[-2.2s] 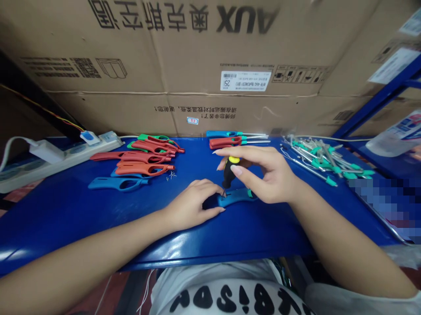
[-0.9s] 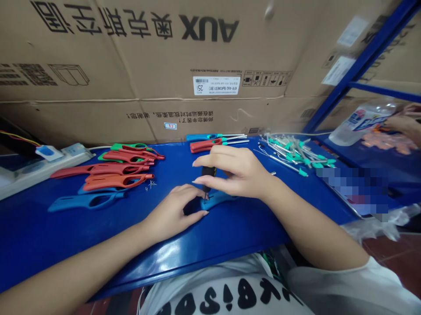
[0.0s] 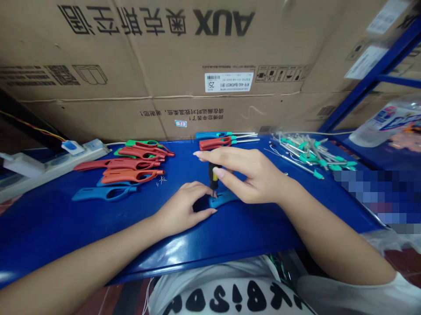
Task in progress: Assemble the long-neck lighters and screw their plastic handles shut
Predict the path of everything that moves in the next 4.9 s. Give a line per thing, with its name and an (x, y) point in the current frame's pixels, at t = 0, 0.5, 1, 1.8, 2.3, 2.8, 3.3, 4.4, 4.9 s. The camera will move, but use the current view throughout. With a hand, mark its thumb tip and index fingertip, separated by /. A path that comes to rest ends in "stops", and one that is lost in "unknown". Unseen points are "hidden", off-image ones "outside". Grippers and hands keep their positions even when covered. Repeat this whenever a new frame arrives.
black and yellow screwdriver: (214, 176) (216, 178) (214, 179) (212, 179) (219, 184) (285, 123) (280, 142) hidden hidden
blue long-neck lighter: (226, 199) (230, 196) (227, 197) (226, 198) (225, 200) (237, 191) (232, 167) (224, 150) (225, 150)
left hand: (215, 210)/(217, 199) (215, 211)/(217, 199) (215, 211)/(217, 198) (216, 212)/(217, 200) (218, 211)/(217, 200) (213, 206)/(220, 193) (216, 173)/(220, 168) (216, 155)/(219, 144) (213, 152)/(216, 141)
right hand: (218, 174)/(200, 162) (220, 172)/(200, 169) (215, 179)/(200, 170) (218, 178)/(196, 168) (213, 185)/(201, 175) (279, 125)/(277, 122) (278, 145)/(272, 141) (265, 156)/(265, 153) (267, 155)/(266, 150)

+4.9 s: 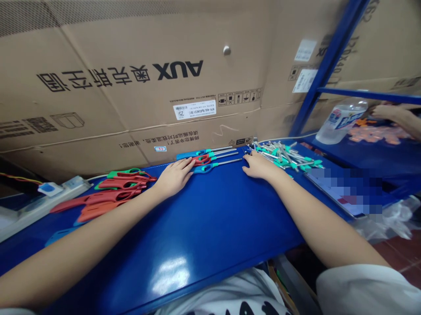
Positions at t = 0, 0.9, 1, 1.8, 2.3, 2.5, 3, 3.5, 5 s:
red handle shell half: (128, 179) (128, 179) (128, 179) (129, 179) (126, 170) (138, 162) (196, 220) (188, 225) (191, 210)
red handle shell half: (128, 180) (128, 180) (128, 180) (129, 181) (126, 172) (138, 164) (193, 223) (184, 228) (181, 208)
left hand: (193, 172)/(195, 161) (196, 176)/(197, 165) (194, 177)/(196, 166) (138, 177)/(144, 174) (132, 163)/(132, 163) (142, 162)/(140, 160) (202, 228)/(205, 218) (171, 234)/(184, 212) (181, 218)/(184, 207)
right hand: (244, 167)/(244, 162) (224, 174)/(221, 163) (226, 173)/(223, 161) (237, 162)/(233, 161) (233, 166)/(229, 167) (230, 167)/(222, 166) (211, 198)/(197, 205) (209, 193)/(199, 197) (210, 205)/(212, 202)

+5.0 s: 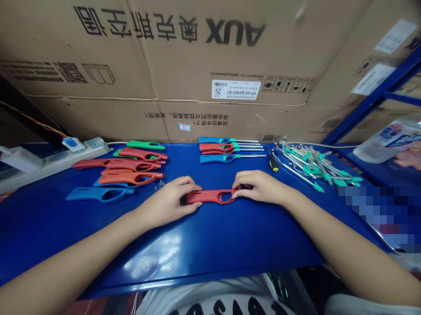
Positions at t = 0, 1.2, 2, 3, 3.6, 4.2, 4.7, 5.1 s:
red handle shell half: (212, 197) (215, 211) (216, 205) (208, 198) (209, 199) (212, 200) stops
red handle shell half: (212, 195) (215, 191) (206, 182) stops
metal lighter neck with wires: hidden hidden (297, 172) (258, 166) (241, 183) (243, 195) (242, 202) (241, 203)
left hand: (200, 203)/(204, 192) (203, 206)/(199, 207) (203, 210)/(208, 203) (196, 204)/(200, 198) (200, 187)/(201, 186) (201, 197)/(206, 196) stops
right hand: (233, 197)/(234, 194) (239, 213)/(256, 206) (289, 170)/(290, 169) (251, 168)/(250, 166) (237, 189)/(233, 187) (236, 199)/(234, 200) (237, 209)/(239, 207) (235, 208)/(238, 206)

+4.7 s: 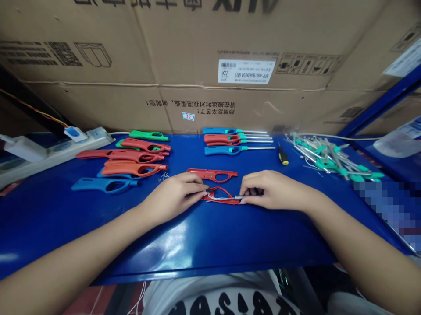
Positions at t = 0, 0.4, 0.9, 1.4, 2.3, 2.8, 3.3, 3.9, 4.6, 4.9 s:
left hand: (206, 194)/(211, 192) (205, 194)/(211, 191) (203, 193)/(209, 193) (206, 194)/(211, 194) (209, 204)/(217, 194) (212, 206)/(220, 198) (213, 207)/(220, 201) (212, 207)/(218, 193) (214, 206)/(221, 199) (213, 207)/(222, 199)
right hand: (244, 203)/(245, 202) (242, 203)/(244, 201) (239, 193)/(243, 196) (236, 192)/(244, 193) (240, 196)/(242, 190) (226, 194)/(227, 196) (228, 193)/(230, 198) (229, 193)/(231, 195) (231, 200)/(231, 199) (229, 201)/(230, 202)

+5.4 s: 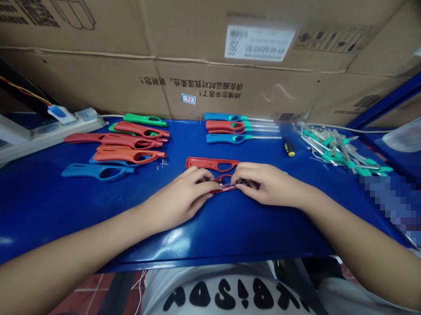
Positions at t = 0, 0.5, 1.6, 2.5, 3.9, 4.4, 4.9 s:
left hand: (211, 194)/(226, 191) (211, 195)/(227, 193) (212, 197)/(228, 193) (212, 197)/(227, 193) (209, 191)/(225, 186) (208, 190)/(219, 190) (211, 190)/(213, 192)

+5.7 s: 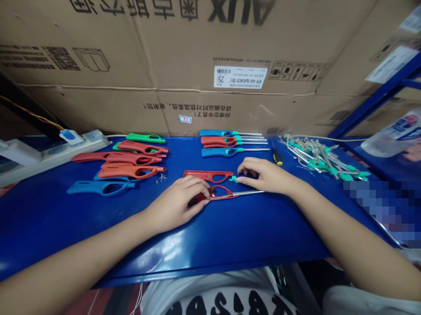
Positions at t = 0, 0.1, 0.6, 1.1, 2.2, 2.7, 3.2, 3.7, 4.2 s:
green plastic trigger: (234, 179) (233, 177) (234, 180) (220, 192) (215, 191) stops
left hand: (207, 200)/(210, 200) (207, 200)/(210, 200) (208, 199)/(210, 198) (209, 206)/(208, 206) (210, 200)/(212, 191) (210, 200)/(211, 191) (210, 200)/(211, 192) (210, 200)/(214, 189) (208, 199)/(219, 189)
right hand: (237, 179)/(240, 177) (236, 180)/(239, 179) (237, 184)/(240, 181) (229, 194)/(231, 194) (223, 194)/(223, 198) stops

